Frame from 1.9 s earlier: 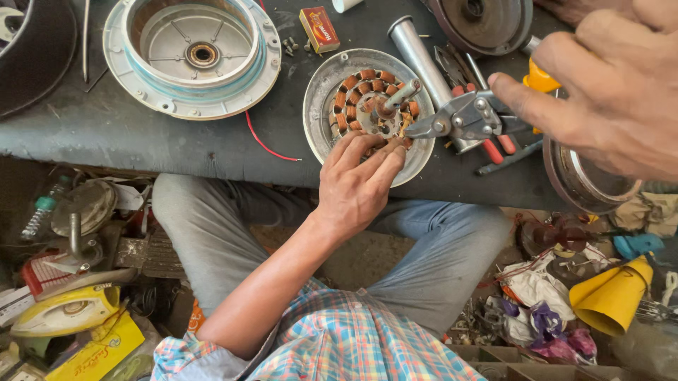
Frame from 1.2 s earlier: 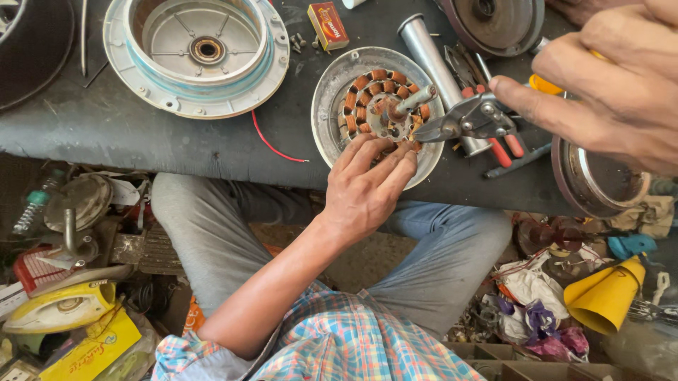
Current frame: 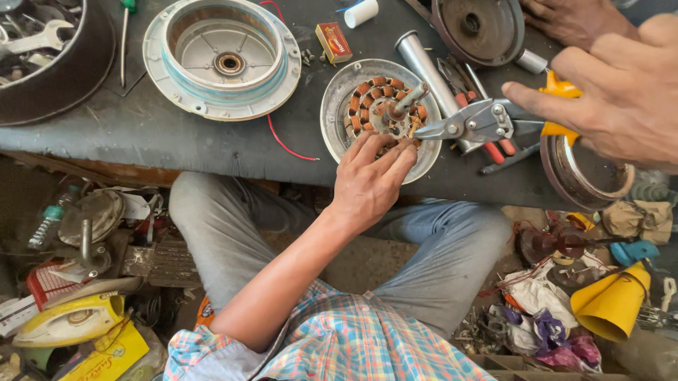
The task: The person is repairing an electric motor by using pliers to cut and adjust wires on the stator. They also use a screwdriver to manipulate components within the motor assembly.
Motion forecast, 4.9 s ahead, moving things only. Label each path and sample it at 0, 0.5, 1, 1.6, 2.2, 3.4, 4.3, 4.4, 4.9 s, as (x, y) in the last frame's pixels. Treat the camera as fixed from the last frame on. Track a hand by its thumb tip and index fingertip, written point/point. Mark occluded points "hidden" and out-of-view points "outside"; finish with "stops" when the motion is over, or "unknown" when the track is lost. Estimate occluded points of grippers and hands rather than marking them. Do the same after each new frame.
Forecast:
yellow-handled metal snips: (500, 119) (492, 114) (471, 100) (500, 123) (506, 143) (515, 163) (514, 109) (520, 103) (520, 103)
copper-wound stator with shaft: (386, 114) (385, 111) (383, 106) (390, 109) (391, 111) (386, 98) (389, 114) stops
left hand: (401, 164)/(411, 149) (400, 162)/(410, 145) (405, 158)/(407, 142) (408, 164)/(413, 145) (403, 161)/(415, 144) (413, 135)/(405, 126) (397, 143)/(401, 116) (394, 141)/(401, 114) (392, 135)/(401, 108)
right hand: (576, 114)/(511, 88) (562, 111)/(498, 87) (532, 114)/(482, 76) (570, 132)/(513, 91) (573, 163)/(524, 116) (509, 188)/(506, 160) (476, 152)/(494, 92) (457, 151)/(454, 108) (410, 151)/(413, 128)

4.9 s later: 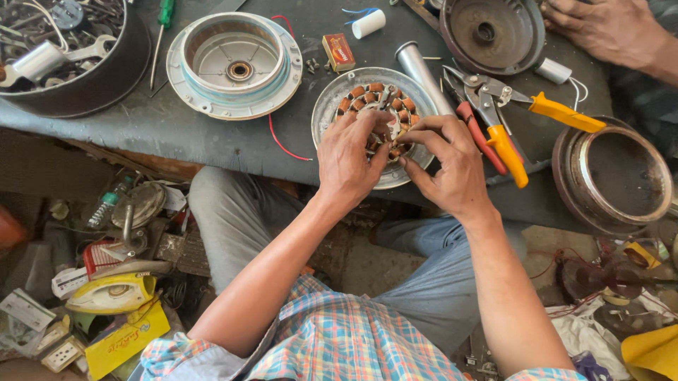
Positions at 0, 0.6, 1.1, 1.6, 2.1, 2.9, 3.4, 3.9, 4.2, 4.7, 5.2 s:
left hand: (384, 146)/(389, 118) (386, 145)/(389, 118) (385, 145)/(388, 117) (385, 145)/(387, 117) (386, 143)/(386, 119) (384, 147)/(385, 122) (381, 148)/(382, 122) (384, 153)/(361, 79) (387, 148)/(377, 86) (389, 150)/(375, 83) (386, 150)/(377, 96)
right hand: (403, 162)/(405, 138) (393, 170)/(402, 140) (389, 169)/(408, 134) (392, 169)/(406, 140) (405, 145)/(404, 129) (414, 141)/(408, 134) (441, 107)/(436, 95) (457, 163)/(459, 131) (474, 139)/(469, 121) (499, 169)/(521, 113) (512, 162)/(529, 91)

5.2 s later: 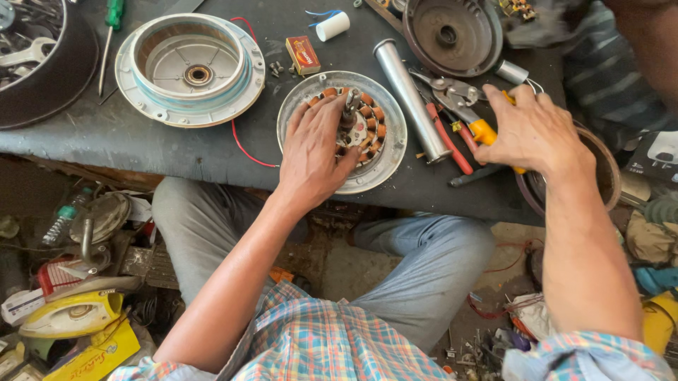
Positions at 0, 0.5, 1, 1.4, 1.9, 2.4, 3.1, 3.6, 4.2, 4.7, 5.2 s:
yellow-handled metal snips: (475, 109) (454, 160) (466, 160) (475, 153) (465, 160) (457, 176) (474, 157) (456, 197) (496, 141) (459, 109) (459, 109)
left hand: (355, 150)/(342, 94) (359, 148)/(344, 87) (364, 147)/(344, 87) (364, 151)/(347, 91) (365, 148)/(350, 89) (364, 150)/(350, 91) (364, 152)/(350, 91) (360, 148)/(347, 86) (364, 144)/(350, 80) (363, 143)/(353, 77) (357, 147)/(355, 78)
right hand: (480, 156)/(493, 86) (483, 208)/(478, 162) (507, 198)/(488, 167) (521, 182)/(496, 165) (509, 195)/(498, 166) (481, 218)/(489, 193) (505, 185)/(507, 169) (472, 223)/(470, 231) (488, 183)/(529, 131) (413, 152)/(414, 115) (370, 149)/(373, 136)

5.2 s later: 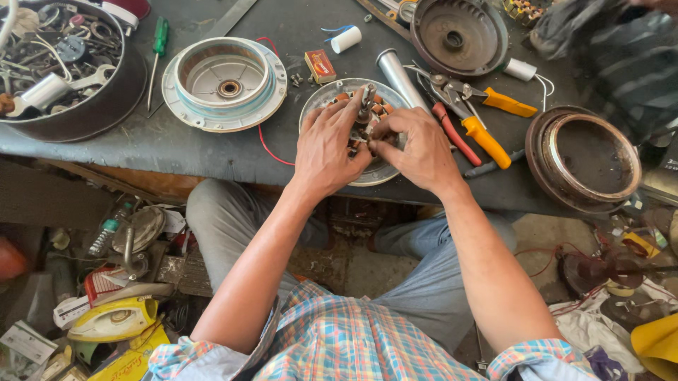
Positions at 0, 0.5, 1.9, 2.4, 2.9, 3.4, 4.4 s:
small yellowish wire sleeve: hidden hidden (397, 117) (410, 133) (412, 140) (419, 141) (381, 154)
left hand: (363, 147)/(359, 84) (362, 147)/(363, 83) (360, 151)/(354, 85) (359, 157)/(342, 98) (363, 165)/(335, 108) (367, 166)/(328, 106) (367, 167)/(325, 106)
right hand: (375, 148)/(377, 136) (373, 138)/(379, 128) (402, 124)/(404, 113) (414, 137)/(415, 123) (417, 142)/(415, 133) (423, 140)/(418, 132) (382, 158)/(378, 150)

